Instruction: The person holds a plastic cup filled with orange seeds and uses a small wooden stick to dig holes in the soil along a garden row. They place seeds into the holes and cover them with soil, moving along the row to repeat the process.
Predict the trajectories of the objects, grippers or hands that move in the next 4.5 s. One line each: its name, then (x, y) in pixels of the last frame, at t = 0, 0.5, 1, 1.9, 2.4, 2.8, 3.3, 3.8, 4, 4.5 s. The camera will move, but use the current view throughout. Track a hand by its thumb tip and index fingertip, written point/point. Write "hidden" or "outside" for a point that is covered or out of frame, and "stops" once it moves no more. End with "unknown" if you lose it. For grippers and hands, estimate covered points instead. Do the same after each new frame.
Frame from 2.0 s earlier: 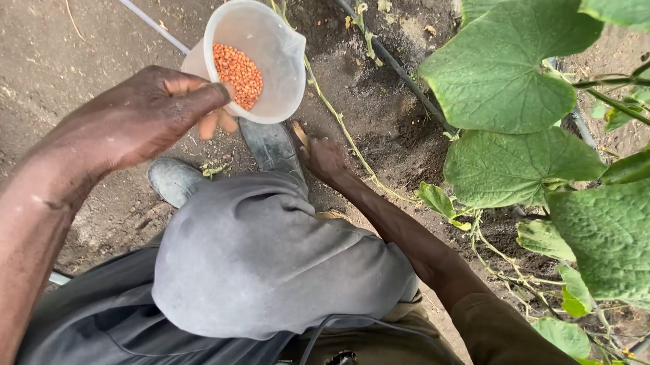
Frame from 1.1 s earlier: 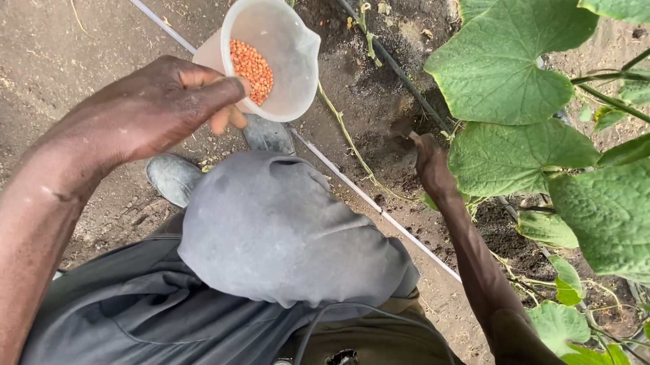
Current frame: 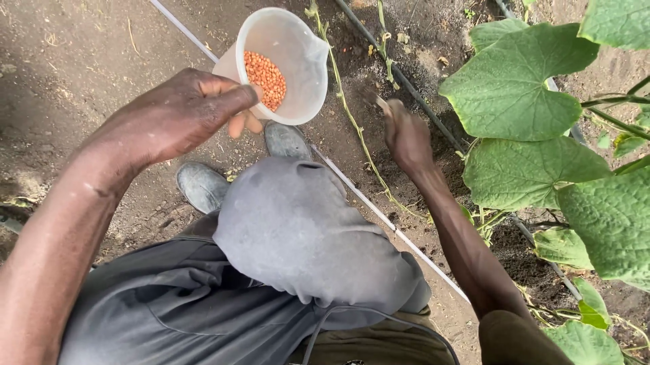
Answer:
translucent plastic cup of orange seeds: (278, 67) (268, 61) (231, 16) hidden hidden hidden (186, 59) (190, 80) (189, 79) (183, 87)
small wooden stick: (380, 102) (345, 74) (371, 77) outside (329, 9) (323, 24) (314, 17) outside outside outside
left hand: (260, 92)/(247, 142) (252, 85)/(234, 134) (199, 56)/(213, 113) unknown
right hand: (392, 108)/(384, 124) (364, 71)/(354, 97) (377, 84)/(369, 82) (336, 15)/(333, 28) (337, 21)/(338, 35) (324, 32)/(327, 45) (324, 22)/(320, 40) outside outside outside

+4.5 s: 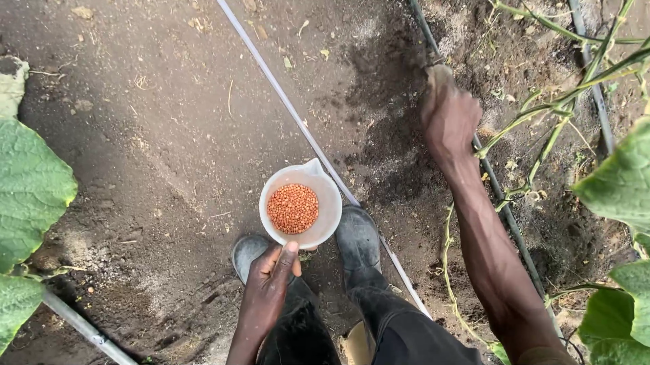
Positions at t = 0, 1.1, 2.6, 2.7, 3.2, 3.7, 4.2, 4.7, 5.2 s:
translucent plastic cup of orange seeds: (300, 206) (303, 208) (285, 202) (290, 203) (316, 217) (304, 207) (300, 197) (302, 207) (302, 208)
small wooden stick: (430, 70) outside (311, 123) stops
left hand: (291, 245)/(296, 276) (293, 245)/(301, 277) (278, 237)/(286, 268) (283, 237)/(288, 267) (319, 252)/(328, 257) (302, 242)/(295, 270) (296, 234)/(293, 263) (293, 242)/(291, 272) (294, 242)/(290, 273)
right hand: (434, 77)/(434, 84) (400, 7)/outside (334, 133)/(341, 118) (338, 152)/(340, 147) (322, 227)/(305, 215) (313, 224)/(314, 224) (305, 212)/(304, 208) (367, 7)/(367, 11) (408, 7)/outside

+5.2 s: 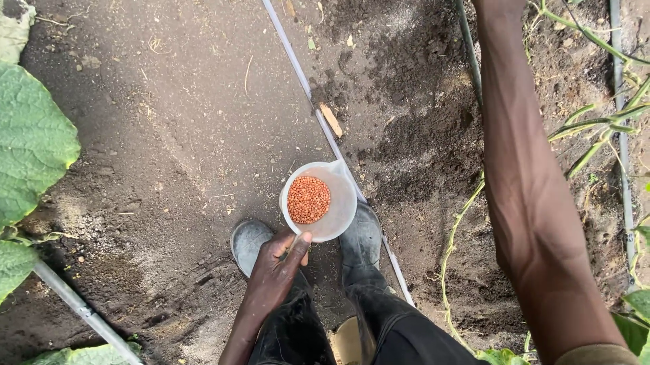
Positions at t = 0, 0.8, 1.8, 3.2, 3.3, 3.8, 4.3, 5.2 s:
translucent plastic cup of orange seeds: (318, 201) (319, 205) (321, 206) (285, 199) (287, 199) (296, 201) stops
small wooden stick: (328, 117) (328, 117) (328, 117) (330, 114) (335, 113) (432, 144) (460, 142) (442, 61)
pinch of orange seeds: hidden (461, 39) (436, 37) (436, 37) (436, 37) (436, 37) (436, 37) hidden
left hand: (307, 236)/(298, 266) (309, 238)/(302, 268) (310, 239)/(304, 269) (277, 235)/(279, 268) (277, 234)/(281, 268) (284, 236)/(288, 267) stops
right hand: (456, 3)/outside (471, 25)/(465, 22) (472, 29)/(486, 20) (345, 127)/(344, 137) (347, 129)/(345, 138) (451, 145)/(435, 167) (483, 148)/(467, 169) (469, 69)/(442, 80)

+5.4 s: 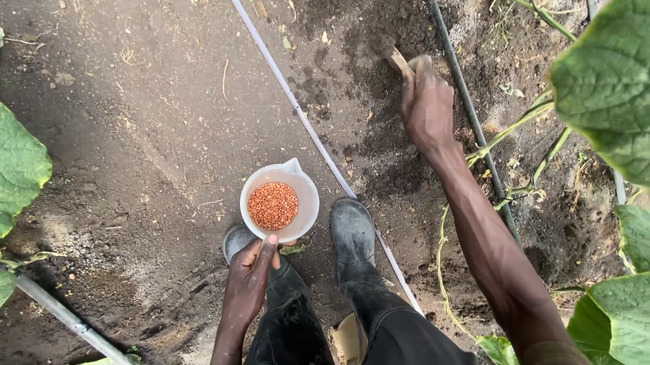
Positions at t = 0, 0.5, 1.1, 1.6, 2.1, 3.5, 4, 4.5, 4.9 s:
translucent plastic cup of orange seeds: (278, 203) (279, 203) (281, 202) (280, 203) (273, 207) (299, 230) (298, 233) stops
small wooden stick: (398, 61) (343, 14) outside (343, 39) (309, 73) (258, 121) (264, 160) (256, 165) (257, 162)
left hand: (272, 237)/(276, 269) (271, 237)/(273, 268) (272, 236)/(277, 268) (271, 237)/(276, 268) (266, 241)/(269, 270) (288, 261)/(281, 271) (282, 259)/(274, 261) (269, 252)/(270, 257) (268, 252)/(270, 256)
right hand: (414, 68)/(406, 79) (360, 15)/(355, 29) outside (359, 47)/(349, 54) (322, 104)/(314, 95) (269, 131)/(283, 138) (290, 174)/(308, 181) (279, 167)/(292, 177) (260, 164)/(287, 169)

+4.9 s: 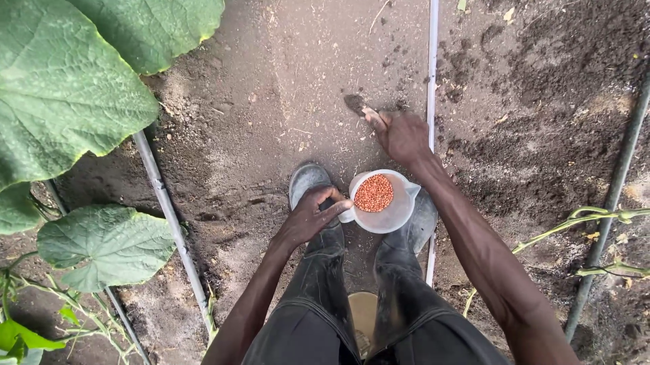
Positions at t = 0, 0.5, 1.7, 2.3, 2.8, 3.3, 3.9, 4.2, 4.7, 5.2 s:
small wooden stick: (370, 115) (389, 128) (410, 165) (425, 153) (439, 104) (458, 116) (471, 137) (450, 125) (450, 113) (450, 114)
right hand: (368, 117)/(386, 135) (406, 143)/(412, 150) (418, 173)/(418, 174) (431, 167)/(430, 164) (458, 109)/(449, 111) (464, 124)/(468, 122) (482, 146)/(483, 137) (452, 146)/(442, 136) (465, 123)/(453, 129) (457, 136)/(462, 133)

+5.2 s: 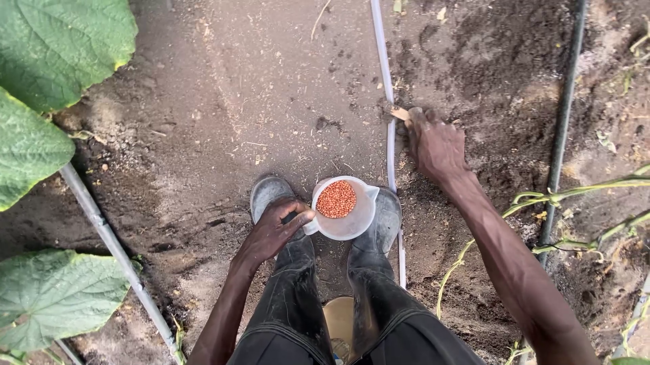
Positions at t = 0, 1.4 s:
translucent plastic cup of orange seeds: (342, 208) (321, 161)
left hand: (314, 214)/(311, 221) (328, 215)/(346, 226)
right hand: (409, 135)/(414, 132) (322, 219)/(312, 208)

